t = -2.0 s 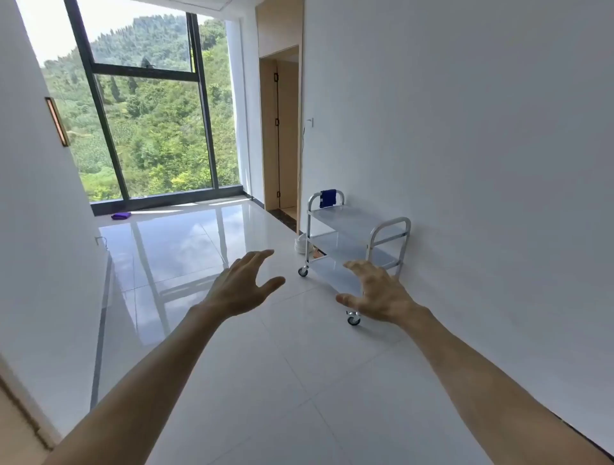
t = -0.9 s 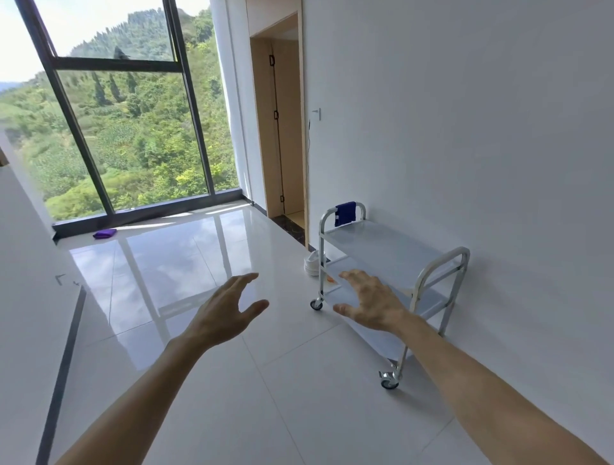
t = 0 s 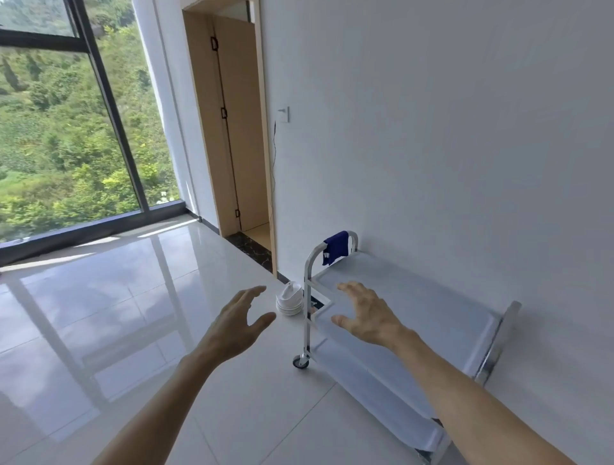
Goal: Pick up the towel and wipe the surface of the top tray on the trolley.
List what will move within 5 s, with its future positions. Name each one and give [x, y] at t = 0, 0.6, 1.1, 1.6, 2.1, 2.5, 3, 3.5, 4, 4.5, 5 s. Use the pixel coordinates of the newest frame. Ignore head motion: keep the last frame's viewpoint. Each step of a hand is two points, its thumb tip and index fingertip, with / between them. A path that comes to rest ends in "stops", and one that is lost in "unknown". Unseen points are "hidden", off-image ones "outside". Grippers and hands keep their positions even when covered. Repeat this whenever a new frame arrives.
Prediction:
blue towel: [336, 247] [336, 247] [336, 247] [336, 247] [337, 246] [337, 249] [332, 236] [343, 266] [350, 280] [347, 291] [342, 289]
left hand: [274, 316]/[264, 287] [289, 241]/[285, 228] [300, 221]/[298, 216] [318, 224]/[319, 226] [327, 235]/[326, 238] [327, 237]/[327, 239] [321, 219]/[323, 223] [336, 236]/[339, 239] [344, 237]/[347, 239] [343, 240]/[352, 234] [336, 238]/[348, 238]
right hand: [331, 315]/[338, 283] [324, 243]/[328, 230] [330, 230]/[335, 222] [342, 228]/[348, 225] [342, 224]/[343, 229] [345, 230]/[345, 232] [347, 212]/[346, 216] [362, 239]/[362, 243] [364, 260]/[363, 262] [347, 269]/[354, 268] [330, 264]/[343, 264]

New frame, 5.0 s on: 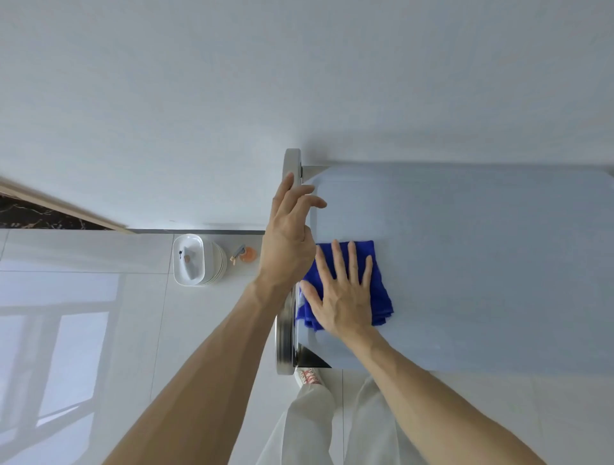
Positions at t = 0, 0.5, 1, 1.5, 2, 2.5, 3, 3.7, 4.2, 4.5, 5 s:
blue towel: [343, 285] [344, 303] [345, 316] [348, 231] [347, 197] [424, 217] [460, 266] [460, 268] [440, 197] [413, 243] [419, 273]
left hand: [286, 232]/[317, 206] [288, 230]/[319, 208] [292, 226]/[310, 181] [294, 225]/[309, 196] [297, 224]/[311, 193] [296, 225]/[309, 195] [304, 225]/[311, 204] [381, 272]/[371, 244] [377, 273]/[369, 246] stops
right hand: [304, 284]/[322, 251] [304, 301]/[313, 269] [307, 316]/[311, 281] [313, 231]/[321, 203] [319, 192]/[323, 171] [396, 208]/[412, 184] [435, 261]/[444, 235] [433, 260]/[443, 232] [419, 184]/[436, 163] [395, 247]/[393, 221] [398, 278]/[404, 249]

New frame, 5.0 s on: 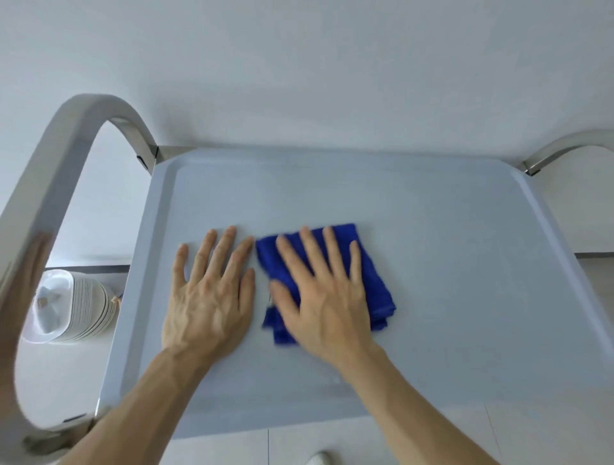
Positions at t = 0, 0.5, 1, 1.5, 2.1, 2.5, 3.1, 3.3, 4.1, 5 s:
blue towel: [323, 283] [355, 347] [397, 379] [450, 364] [447, 305] [430, 258] [413, 238] [425, 296] [434, 185] [461, 274]
left hand: [245, 272]/[243, 242] [246, 271]/[245, 241] [247, 273]/[244, 241] [249, 274]/[245, 242] [339, 266]/[336, 232] [331, 265]/[329, 239] stops
right hand: [279, 281]/[288, 242] [303, 334]/[324, 289] [339, 390]/[348, 344] [405, 358]/[405, 314] [405, 284]/[414, 253] [387, 244]/[400, 212] [374, 225]/[386, 197] [388, 302]/[378, 263] [405, 179]/[408, 157] [425, 280]/[418, 245]

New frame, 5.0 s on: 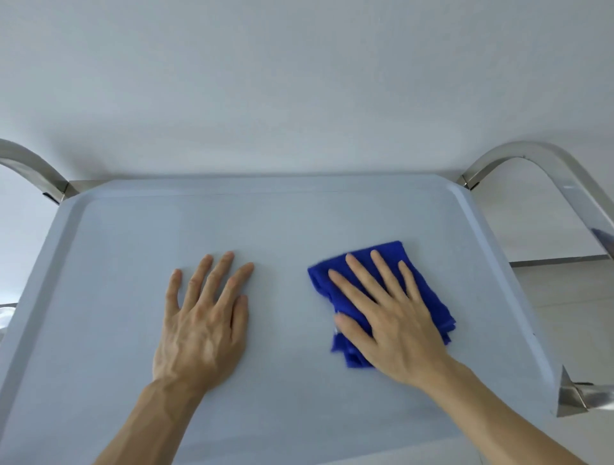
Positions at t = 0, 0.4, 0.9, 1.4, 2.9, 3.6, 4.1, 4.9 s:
blue towel: [381, 302] [430, 282] [434, 263] [397, 212] [507, 287] [502, 330] [535, 393] [535, 399]
left hand: [238, 299]/[243, 269] [239, 301]/[242, 269] [347, 270]/[346, 241] [347, 272]/[344, 246] [350, 270]/[345, 246] [361, 269]/[361, 255] [348, 305]/[354, 293] [333, 423]/[339, 392]
right hand: [343, 311]/[339, 272] [390, 276]/[395, 244] [398, 263]/[397, 231] [362, 209]/[365, 184] [472, 277]/[474, 248] [458, 313]/[468, 280] [497, 390]/[493, 349] [526, 392]/[513, 359]

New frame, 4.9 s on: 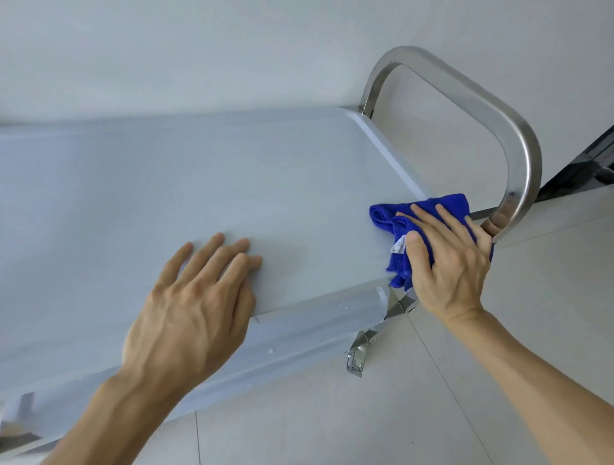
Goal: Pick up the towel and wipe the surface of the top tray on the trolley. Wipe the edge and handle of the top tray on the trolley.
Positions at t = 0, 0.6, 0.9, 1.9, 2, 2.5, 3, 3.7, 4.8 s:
blue towel: [430, 237] [385, 271] [379, 282] [435, 257] [419, 260] [346, 319] [334, 275] [143, 340] outside
left hand: [237, 282]/[247, 267] [250, 284]/[254, 275] [241, 295]/[236, 287] [237, 296]/[227, 286] [232, 291]/[228, 282] [303, 344]/[320, 308] [359, 303]/[367, 259] [195, 348]/[157, 312] [0, 401]/outside
right hand: [418, 228]/[409, 215] [361, 267]/[364, 245] [337, 296]/[353, 259] [396, 270]/[415, 241] [375, 276]/[395, 245] [318, 360]/[320, 275] [402, 232]/[382, 232] [338, 265]/[339, 261] [279, 261]/[276, 255]

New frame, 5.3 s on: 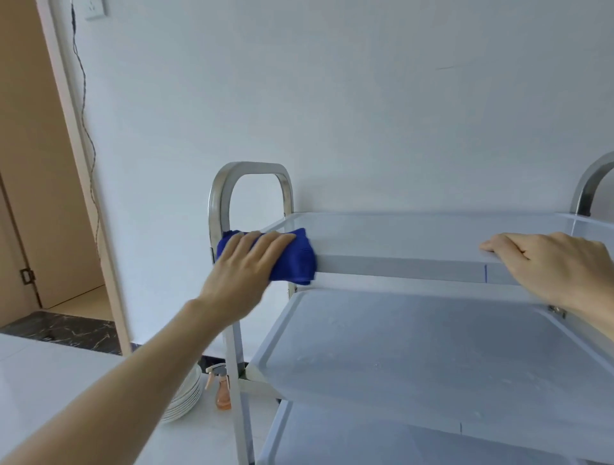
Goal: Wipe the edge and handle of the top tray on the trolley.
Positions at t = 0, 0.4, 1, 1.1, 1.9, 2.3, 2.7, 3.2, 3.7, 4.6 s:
blue towel: [270, 256] [267, 256] [230, 222] [207, 206] [227, 239] [233, 334] [230, 301] [228, 365] [287, 372] [319, 383]
left hand: [269, 269]/[287, 236] [283, 269]/[285, 236] [222, 208]/[224, 210] [195, 183]/[198, 186] [229, 201]/[213, 194] [242, 312]/[221, 302] [241, 282]/[219, 269] [228, 351]/[220, 341] [327, 387]/[322, 352] [348, 415]/[350, 372]
right hand: [502, 238]/[482, 250] [375, 237]/[370, 236] [315, 271]/[316, 242] stops

